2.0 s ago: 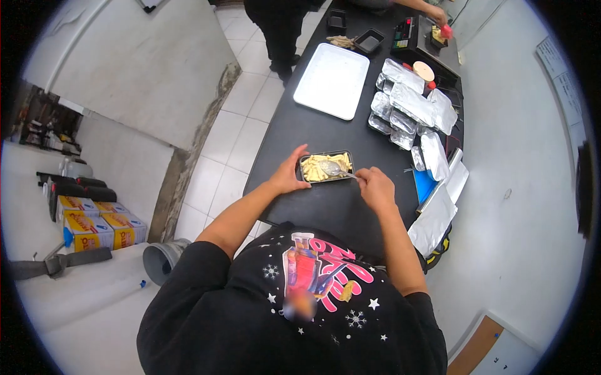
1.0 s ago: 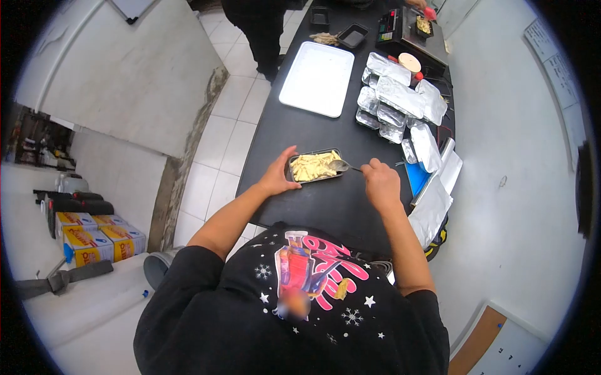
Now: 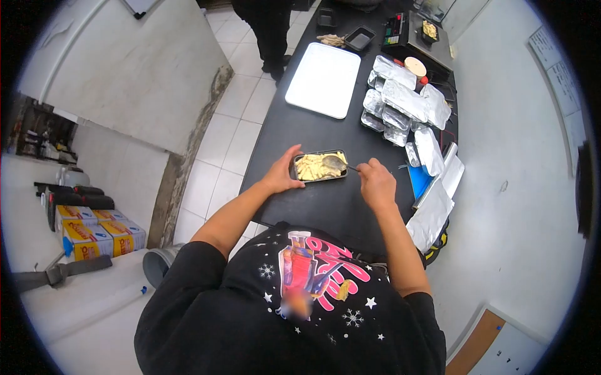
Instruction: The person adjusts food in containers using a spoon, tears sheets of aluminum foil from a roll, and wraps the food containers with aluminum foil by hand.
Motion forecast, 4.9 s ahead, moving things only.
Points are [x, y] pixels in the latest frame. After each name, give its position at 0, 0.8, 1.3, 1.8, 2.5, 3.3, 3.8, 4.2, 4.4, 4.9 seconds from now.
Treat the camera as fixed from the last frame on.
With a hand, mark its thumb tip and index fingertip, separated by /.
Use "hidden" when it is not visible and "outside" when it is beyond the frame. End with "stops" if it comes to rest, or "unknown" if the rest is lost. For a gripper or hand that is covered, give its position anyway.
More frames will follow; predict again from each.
black food container with fries: [320, 166] [314, 166] [319, 166] [319, 166] [320, 167] [323, 168] [333, 170] [333, 170] [333, 170] hidden
metal spoon: [343, 165] [316, 163] [331, 164] [332, 170] [345, 165] [344, 112] stops
small aluminum foil sheet: [430, 217] [430, 217] [430, 217] [430, 217] [430, 217] [430, 217] [435, 213] [408, 200] [385, 189] [322, 161]
left hand: [302, 186]/[298, 146] [303, 185]/[295, 143] [303, 185]/[296, 144] [302, 186]/[295, 144] [302, 186]/[296, 145] [299, 188]/[298, 146] [313, 166]/[310, 136] [349, 200]/[356, 154] [338, 183]/[345, 144] [294, 164]/[279, 138]
right hand: [363, 174]/[359, 170] [333, 167]/[332, 166] [347, 169]/[347, 169] [353, 176]/[351, 175] [364, 171]/[363, 168] [353, 140]/[361, 130] [417, 235]/[427, 229] [420, 217]/[423, 211] [406, 187]/[408, 184] [354, 149]/[356, 154]

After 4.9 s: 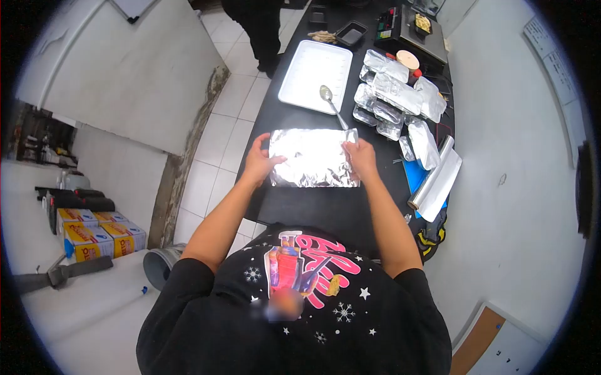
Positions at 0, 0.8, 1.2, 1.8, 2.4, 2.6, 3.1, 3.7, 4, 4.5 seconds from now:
black food container with fries: hidden hidden hidden [311, 167] [310, 165] [310, 165] [310, 163] [311, 162] [328, 146] [370, 109]
small aluminum foil sheet: [314, 157] [314, 164] [311, 165] [310, 162] [310, 163] [310, 164] [310, 162] [311, 160] [328, 145] [368, 107]
left hand: [284, 160]/[269, 136] [317, 175]/[316, 152] [314, 177]/[311, 152] [311, 180]/[308, 152] [307, 180]/[310, 149] [305, 176]/[310, 148] [300, 175]/[304, 148] [302, 173]/[300, 146] [319, 165]/[309, 122] [362, 148]/[349, 72]
right hand: [345, 144]/[348, 149] [342, 145]/[344, 155] [340, 145]/[341, 152] [313, 178]/[311, 151] [316, 178]/[312, 146] [318, 177]/[314, 148] [324, 174]/[320, 145] [323, 172]/[323, 142] [342, 167]/[349, 124] [389, 154]/[420, 74]

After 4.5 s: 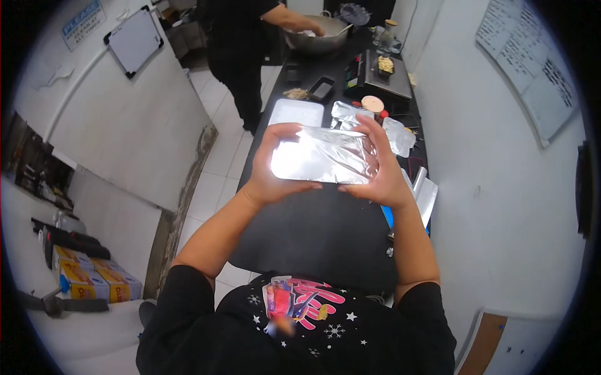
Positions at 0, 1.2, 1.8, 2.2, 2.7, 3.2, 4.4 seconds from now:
black food container with fries: [324, 157] [330, 137] [282, 155] [261, 150] [276, 145] [281, 146] [410, 134]
small aluminum foil sheet: [324, 156] [330, 136] [282, 154] [262, 149] [276, 144] [281, 145] [410, 133]
left hand: [318, 189]/[299, 129] [318, 176]/[284, 98] [263, 188]/[247, 108] [211, 133]/[254, 111] [241, 127]/[263, 118] [248, 130]/[273, 116] [213, 221]/[206, 214]
right hand: [342, 191]/[358, 119] [341, 183]/[365, 109] [287, 195]/[324, 131] [252, 179]/[302, 145] [262, 174]/[312, 138] [286, 178]/[317, 127] [413, 151]/[413, 114]

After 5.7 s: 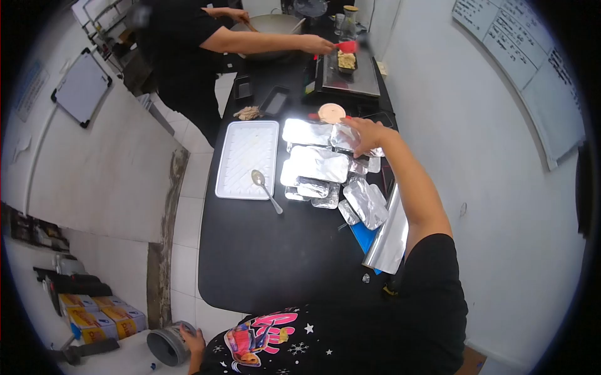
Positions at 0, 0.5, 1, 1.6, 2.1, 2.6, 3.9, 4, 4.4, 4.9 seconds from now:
aluminum foil roll: [385, 234] [385, 234] [385, 234] [385, 234] [385, 234] [385, 234] [296, 263] [294, 260] [311, 271] [292, 240]
left hand: [198, 331]/[180, 323] [191, 296]/[186, 291] [191, 289]/[188, 283] [185, 322]/[183, 320] [179, 304]/[178, 301] [190, 295]/[187, 291] [282, 285]/[278, 259] [277, 286]/[275, 260] [282, 292]/[293, 273] [275, 277]/[286, 264]
right hand: [359, 157]/[343, 120] [361, 251]/[370, 221] [306, 323]/[315, 302] [306, 317]/[317, 296] [302, 322]/[313, 302] [344, 292]/[352, 282] [314, 300]/[328, 301] [310, 304]/[320, 306] [308, 315]/[312, 313] [308, 333]/[311, 331]

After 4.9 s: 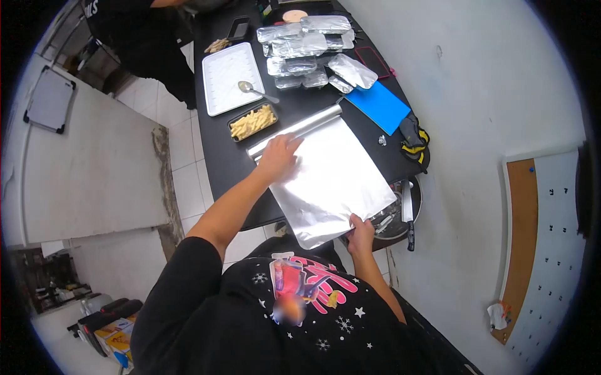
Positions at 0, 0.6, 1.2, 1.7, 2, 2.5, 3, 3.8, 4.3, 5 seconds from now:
aluminum foil roll: [297, 130] [289, 123] [289, 126] [295, 139] [305, 149] [303, 153] [301, 154] stops
left hand: [295, 161]/[301, 139] [286, 190]/[292, 182] [275, 197]/[285, 187] [274, 192]/[273, 198] [275, 196]/[273, 203] [275, 201]/[271, 208] [275, 203]/[273, 207] [275, 210]/[265, 205] stops
right hand: [351, 215]/[353, 213] [363, 217]/[360, 211] [360, 157]/[354, 149] [363, 173]/[363, 172] [360, 161]/[363, 170] [362, 165]/[365, 168] [359, 167]/[360, 162] [354, 172]/[356, 160] [353, 170]/[358, 162] [303, 216]/[297, 199]

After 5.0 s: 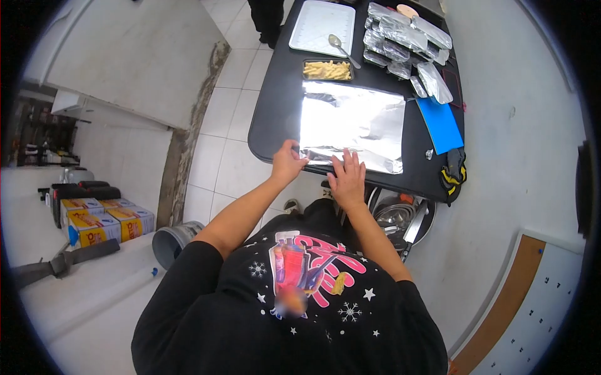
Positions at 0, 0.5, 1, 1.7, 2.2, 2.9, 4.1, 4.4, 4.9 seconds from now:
left hand: [309, 159]/[296, 146] [308, 154]/[297, 144] [306, 154]/[296, 141] [306, 155]/[296, 142] [313, 156]/[310, 136] [312, 151]/[309, 132] [300, 139]/[303, 137] [299, 137]/[304, 136] [302, 143]/[303, 139]
right hand: [330, 176]/[334, 158] [398, 135]/[411, 130] [401, 126]/[413, 121] [403, 121]/[409, 117] [401, 121]/[407, 117] [400, 120]/[406, 117] [299, 167]/[297, 164] [300, 163]/[304, 161] [299, 172]/[302, 169]

